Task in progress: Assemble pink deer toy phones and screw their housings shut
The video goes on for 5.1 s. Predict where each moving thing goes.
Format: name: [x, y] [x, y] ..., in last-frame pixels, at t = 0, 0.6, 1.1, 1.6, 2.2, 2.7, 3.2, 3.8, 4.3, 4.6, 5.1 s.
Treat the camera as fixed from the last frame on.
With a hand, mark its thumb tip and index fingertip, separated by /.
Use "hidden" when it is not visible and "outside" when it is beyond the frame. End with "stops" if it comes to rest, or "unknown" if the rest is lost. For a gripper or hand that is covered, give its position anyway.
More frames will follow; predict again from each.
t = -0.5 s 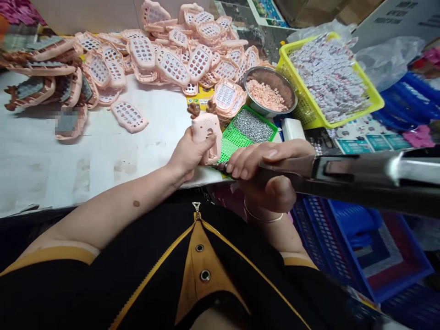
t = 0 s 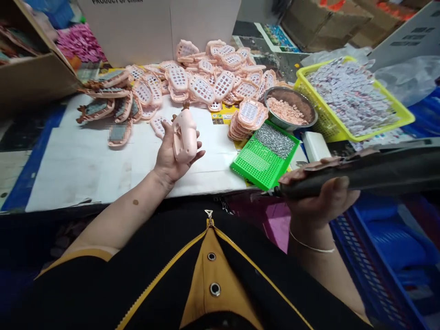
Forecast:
pink deer toy phone: [185, 136] [170, 148] [169, 150] [177, 151] [187, 157] [187, 166] [185, 168] [165, 142] [171, 156] [174, 166] [180, 174]
electric screwdriver: [331, 154] [301, 158] stops
left hand: [166, 114]/[191, 124] [144, 128]/[175, 130] [155, 135]/[178, 138] [163, 139]/[183, 137] [188, 163]/[188, 153] [182, 171]/[185, 161] [181, 173]/[183, 166] [167, 150]/[178, 149] [174, 161]/[177, 152] [179, 175]/[178, 157] [177, 188]/[177, 173]

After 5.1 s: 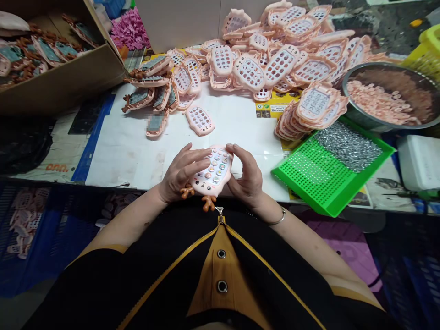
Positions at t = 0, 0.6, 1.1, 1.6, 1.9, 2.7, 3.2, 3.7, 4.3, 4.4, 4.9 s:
pink deer toy phone: [212, 172] [99, 218] hidden hidden hidden hidden hidden hidden hidden hidden hidden
antlered pink housing with circuit board: [157, 125] [157, 125] [153, 121] [170, 134] [204, 152] [217, 156] [215, 150] [205, 150] [186, 146] [188, 147] [197, 156]
pink keypad front cover: [318, 105] [318, 105] [318, 105] [318, 105] [318, 105] [318, 105] [318, 105] [320, 95] [212, 145] [214, 146] [222, 155]
left hand: [208, 188]/[208, 170] [104, 204]/[104, 187] [166, 129]/[141, 112] [168, 146]/[153, 133] [213, 170]/[186, 128] [206, 140]/[230, 147] [198, 128]/[228, 144] [193, 138]/[217, 143] [176, 129]/[201, 128] [175, 128]/[203, 129] [187, 142]/[210, 144]
right hand: [226, 169]/[232, 146] [210, 180]/[204, 164] [206, 184]/[202, 179] [208, 178]/[204, 175] [214, 155]/[213, 151] [227, 156]/[224, 140] [295, 120]/[296, 112] [309, 115]/[300, 120] [224, 170]/[222, 160] [238, 157]/[233, 144] [234, 155]/[208, 157]

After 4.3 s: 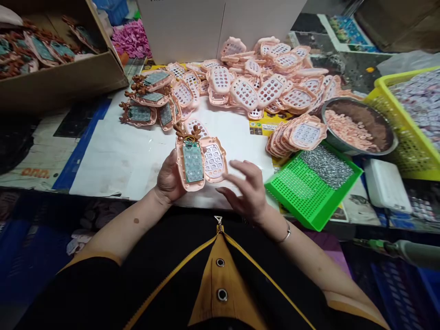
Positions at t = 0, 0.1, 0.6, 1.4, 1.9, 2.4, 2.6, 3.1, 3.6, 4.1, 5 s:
antlered pink housing with circuit board: [191, 161] [193, 163] [202, 173] [219, 160] [223, 163] [222, 175] [222, 175] [228, 171] [229, 173] [234, 165] [215, 153]
pink keypad front cover: [214, 160] [216, 161] [223, 171] [226, 165] [230, 168] [228, 179] [226, 175] [228, 168] [229, 166] hidden hidden
left hand: [181, 143]/[203, 143] [180, 143]/[204, 143] [191, 158]/[211, 158] [226, 173]/[215, 151] [234, 180]/[216, 152] [220, 170]/[221, 159] [217, 171]/[217, 164] [226, 180]/[215, 166] [234, 177]/[228, 167] [231, 165]/[227, 156] [197, 141]/[210, 137]
right hand: [222, 184]/[221, 174] [238, 172]/[231, 159] [234, 170]/[207, 170] [210, 185]/[210, 165] [210, 189]/[212, 168] [219, 202]/[208, 183] [218, 197]/[206, 184] [220, 187]/[214, 166] [225, 184]/[222, 168] [235, 174]/[230, 163] [206, 175]/[207, 157]

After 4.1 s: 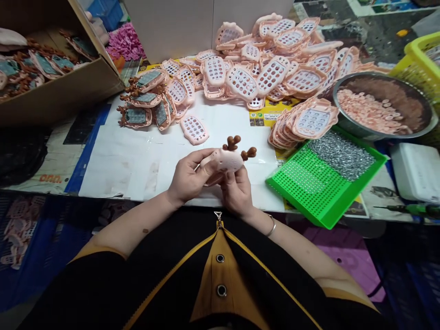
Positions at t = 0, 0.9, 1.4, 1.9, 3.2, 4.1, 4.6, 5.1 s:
electric screwdriver: [423, 210] [423, 210] [423, 210] [423, 210] outside outside [436, 187] hidden
antlered pink housing with circuit board: [224, 162] [195, 152] [211, 156] [258, 189] [257, 183] [254, 193] [252, 192] [250, 189]
left hand: [220, 162]/[220, 153] [184, 140]/[200, 135] [208, 148]/[221, 147] [263, 189]/[267, 182] [269, 184]/[265, 173] [268, 192]/[267, 183] [270, 190]/[266, 180] [263, 188]/[261, 178]
right hand: [229, 171]/[225, 160] [198, 174]/[201, 155] [207, 174]/[212, 152] unknown

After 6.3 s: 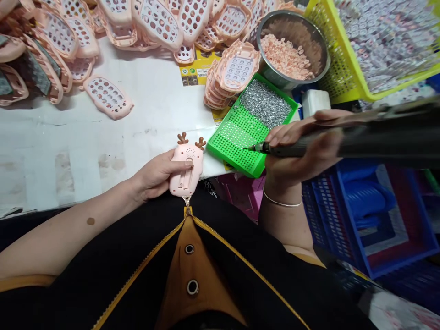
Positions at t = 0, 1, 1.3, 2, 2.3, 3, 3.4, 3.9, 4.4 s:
electric screwdriver: [354, 138] hidden hidden [351, 132] [353, 130] [303, 170] [305, 170] [362, 141] [369, 129]
antlered pink housing with circuit board: [186, 170] [184, 170] [184, 170] [186, 156] [186, 154] stops

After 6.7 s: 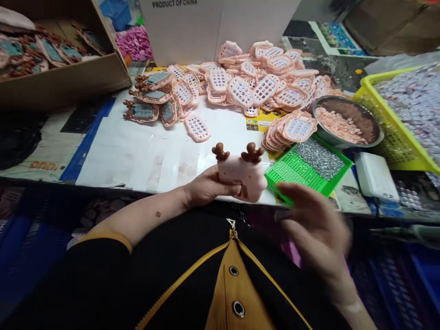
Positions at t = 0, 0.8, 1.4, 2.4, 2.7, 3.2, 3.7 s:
antlered pink housing with circuit board: [242, 177] [220, 176] hidden hidden hidden hidden hidden
antlered pink housing with circuit board: [155, 80] [155, 80] [155, 80] [170, 91] [206, 162] [215, 143] [211, 140]
left hand: [244, 191]/[249, 169] [214, 190]/[212, 177] [114, 143]/[113, 132] [175, 112]/[166, 78] [200, 178]/[214, 147] [214, 165]/[219, 125] [189, 128]/[223, 134]
right hand: [279, 210]/[279, 182] [216, 198]/[220, 189] [211, 195]/[209, 189] [209, 174]/[207, 180] [216, 157]/[210, 153] [232, 142]/[214, 152] [305, 140]/[299, 147]

